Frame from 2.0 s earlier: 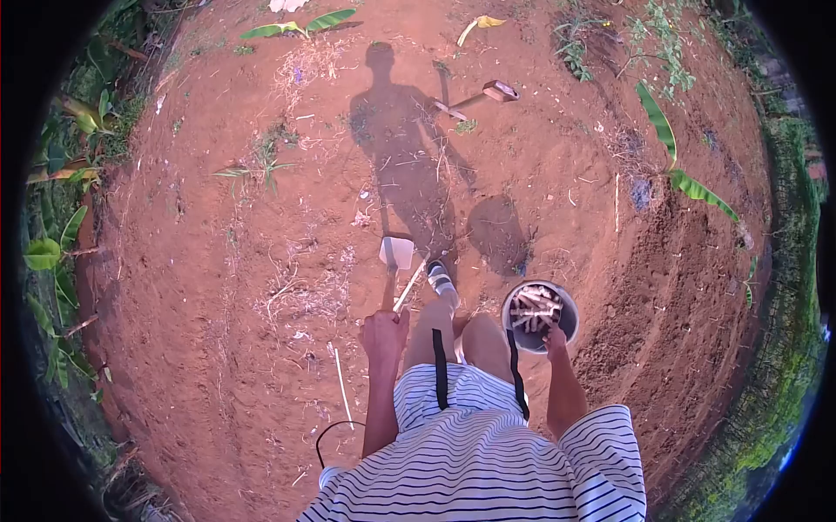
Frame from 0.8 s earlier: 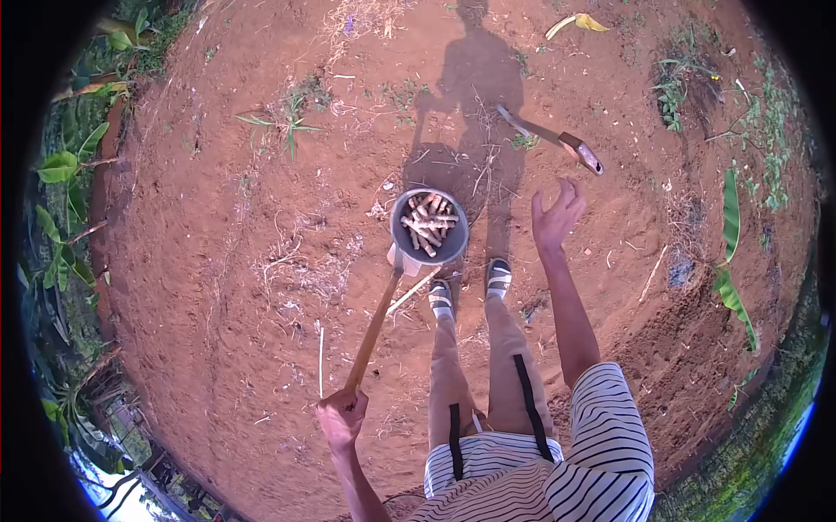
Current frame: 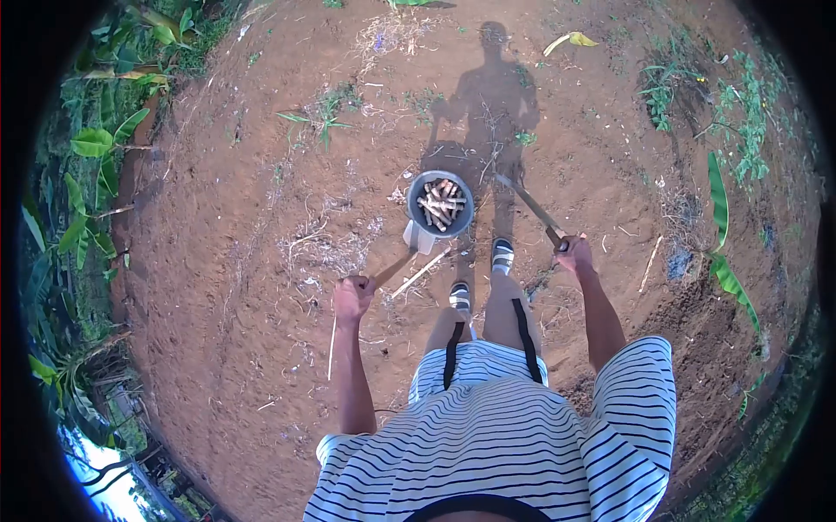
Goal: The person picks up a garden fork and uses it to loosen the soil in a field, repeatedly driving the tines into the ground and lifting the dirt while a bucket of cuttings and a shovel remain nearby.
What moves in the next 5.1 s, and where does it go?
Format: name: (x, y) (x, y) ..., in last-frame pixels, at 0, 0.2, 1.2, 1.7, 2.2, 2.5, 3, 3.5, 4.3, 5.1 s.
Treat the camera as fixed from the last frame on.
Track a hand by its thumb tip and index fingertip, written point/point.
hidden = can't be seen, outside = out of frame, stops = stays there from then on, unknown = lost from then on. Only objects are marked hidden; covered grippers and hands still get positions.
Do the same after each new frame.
garden fork with D-handle: (536, 210) (533, 253) (575, 405) (633, 372) (646, 311) (608, 316) (597, 344) (650, 351) (667, 298) (648, 289)
left hand: (372, 279)/(365, 290) (364, 279)/(357, 274) (407, 340)/(402, 330) (450, 354)/(442, 345) (520, 239)/(510, 224) (527, 250)/(517, 230) (566, 277)/(559, 260) (640, 354)/(647, 336) (497, 326)/(498, 306) (530, 296)/(530, 281)
right hand: (558, 250)/(561, 248) (551, 304)/(553, 301) (601, 434)/(597, 434) (659, 409)/(658, 407) (663, 340)/(660, 343) (603, 355)/(602, 354) (590, 390)/(592, 383) (678, 392)/(669, 394) (708, 318)/(707, 320) (672, 305)/(669, 311)

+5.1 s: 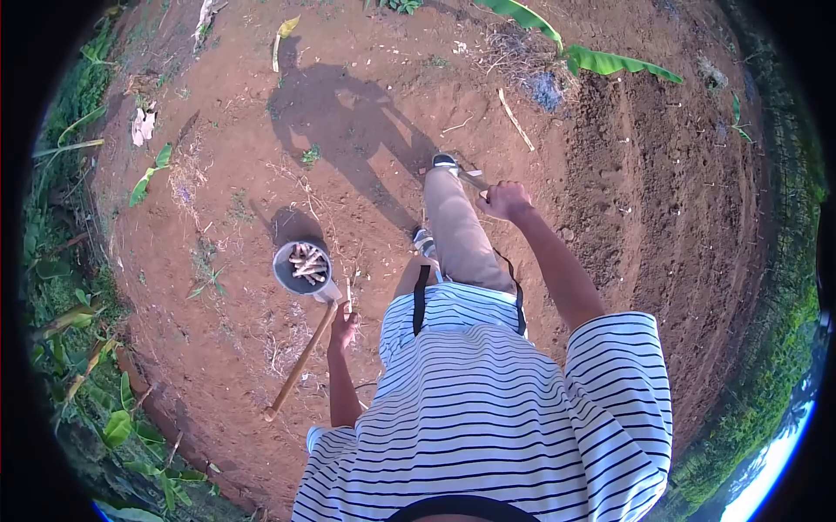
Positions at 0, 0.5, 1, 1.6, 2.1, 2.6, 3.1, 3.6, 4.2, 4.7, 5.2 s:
garden fork with D-handle: (478, 184) (485, 156) (464, 157) (474, 226) (475, 242) (482, 230) (474, 265) (471, 246) (471, 242) (468, 238) (476, 237)
left hand: (355, 314)/(349, 302) (370, 285)/(365, 278) (354, 284)/(349, 273) (375, 361)/(372, 354) (389, 389)/(387, 385) (389, 381)/(387, 374) (386, 383)/(383, 375) (376, 371)/(374, 366) (353, 347)/(350, 339) (352, 348)/(351, 343) (363, 337)/(363, 333)
right hand: (482, 201)/(497, 199) (490, 180)/(499, 181) (475, 168)/(489, 169) (483, 279)/(490, 282) (480, 318)/(487, 320) (501, 218)/(521, 224) (500, 264)/(512, 262) (481, 262)/(495, 256) (486, 259)/(500, 252) (485, 252)/(499, 244) (481, 258)/(495, 255)

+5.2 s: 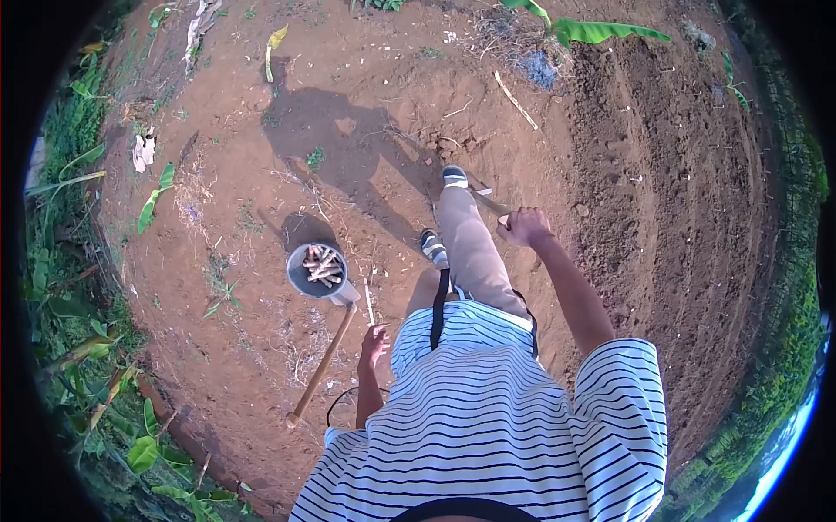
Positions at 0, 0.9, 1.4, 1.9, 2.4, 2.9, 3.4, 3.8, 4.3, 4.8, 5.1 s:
garden fork with D-handle: (492, 206) (485, 186) (486, 229) (493, 264) (501, 254) (519, 270) (504, 253) (500, 246) (509, 259) (520, 221) (505, 227)
left hand: (386, 329)/(385, 326) (366, 293)/(364, 285) (382, 361)/(380, 353) (411, 398)/(407, 392) (409, 397)/(406, 391) (405, 401)/(402, 394) (412, 397)/(406, 390) (393, 373)/(389, 366) (402, 357)/(399, 351) (405, 308)/(401, 300) (395, 324)/(394, 315)
right hand: (501, 226)/(515, 224) (497, 204)/(511, 203) (501, 263)/(513, 259) (503, 332)/(510, 332) (516, 242)/(526, 235) (543, 248)/(552, 245) (513, 244)/(527, 233) (515, 246)/(527, 241) (514, 283)/(529, 279) (528, 248)/(537, 247) (519, 247)/(531, 244)

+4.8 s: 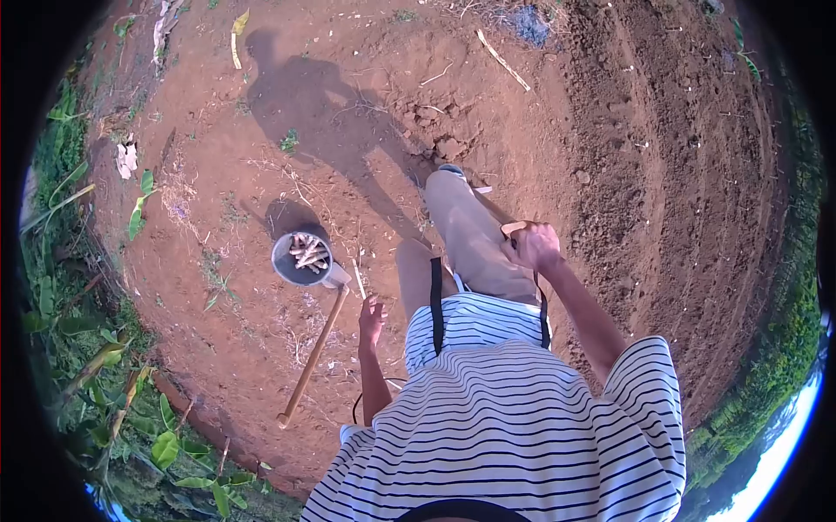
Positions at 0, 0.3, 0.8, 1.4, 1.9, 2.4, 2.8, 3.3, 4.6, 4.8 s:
garden fork with D-handle: (498, 213) (481, 219) (480, 253) (493, 282) (516, 336) (513, 302) (508, 279) (517, 274) (501, 289) (498, 301)
left hand: (380, 306)/(377, 297) (370, 324)/(369, 314) (356, 374)/(354, 365) (398, 409)/(393, 402) (411, 406)/(406, 399) (409, 419)/(403, 411) (413, 406)/(409, 399) (387, 381)/(382, 371) (378, 398)/(375, 390) (385, 403)/(381, 396)
right hand: (507, 245)/(519, 242) (496, 243)/(513, 237) (502, 272)/(516, 268) (497, 352)/(501, 345) (530, 326)/(546, 309) (533, 289)/(545, 274) (524, 284)/(541, 269) (524, 292)/(536, 284) (507, 361)/(511, 357) (500, 363)/(505, 356)

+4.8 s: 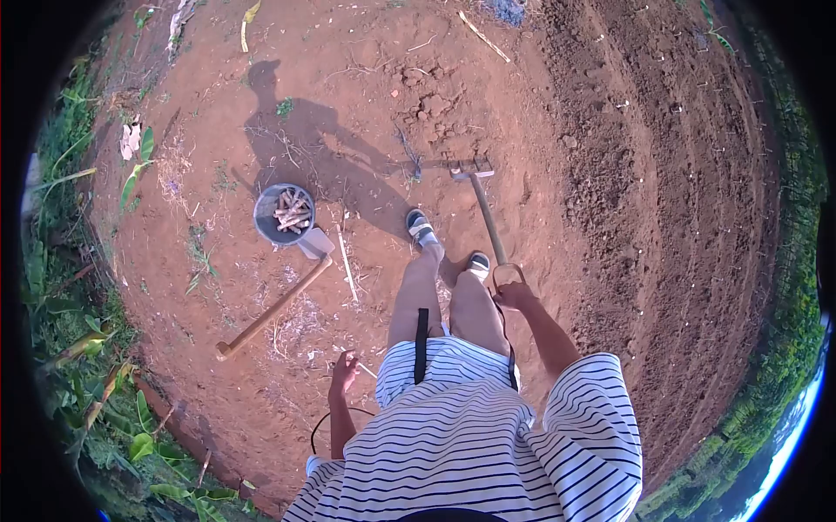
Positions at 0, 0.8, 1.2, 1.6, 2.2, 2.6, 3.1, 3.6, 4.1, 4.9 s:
garden fork with D-handle: (489, 219) (548, 224) (496, 202) (501, 191) (512, 180) (509, 160) (492, 189) (507, 259) (513, 263) (604, 344)
left hand: (356, 357)/(353, 349) (394, 390)/(388, 382) (397, 395)/(389, 387) (376, 344)/(370, 334) (383, 287)/(377, 279) (394, 269)/(390, 261) (364, 350)/(360, 340) (394, 391)/(390, 384) (418, 409)/(413, 402) (422, 406)/(417, 400)
right hand: (498, 296)/(503, 292) (578, 182)/(582, 175) (507, 196)/(524, 188) (513, 202)/(527, 197) (517, 206)/(527, 208) (518, 184)/(529, 188) (513, 190)/(531, 187) (521, 331)/(526, 332) (525, 332)/(529, 329) (678, 318)/(678, 315)

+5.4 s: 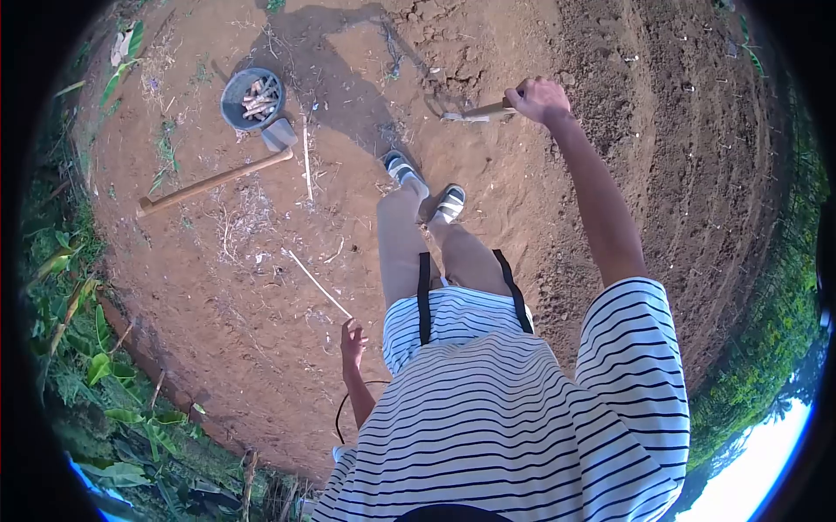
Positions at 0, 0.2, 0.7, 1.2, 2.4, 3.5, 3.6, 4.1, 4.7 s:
garden fork with D-handle: (486, 111) (482, 109) (490, 97) (499, 85) (466, 179) (510, 210) (536, 257) (480, 210) (479, 208)
left hand: (359, 327)/(352, 318) (370, 317)/(366, 308) (306, 256)/(303, 246) (339, 210)/(336, 202) (329, 312)/(327, 303) (363, 330)/(357, 321) (368, 332)/(363, 323) (351, 353)/(346, 343) (338, 320)/(336, 311)
right hand: (511, 93)/(524, 97) (511, 104)/(530, 108) (507, 102)/(528, 104) (504, 105)/(516, 113) (458, 262)/(465, 264) (582, 183)/(585, 179) (658, 236)/(654, 219) (500, 218)/(515, 216) (499, 217)/(519, 212)

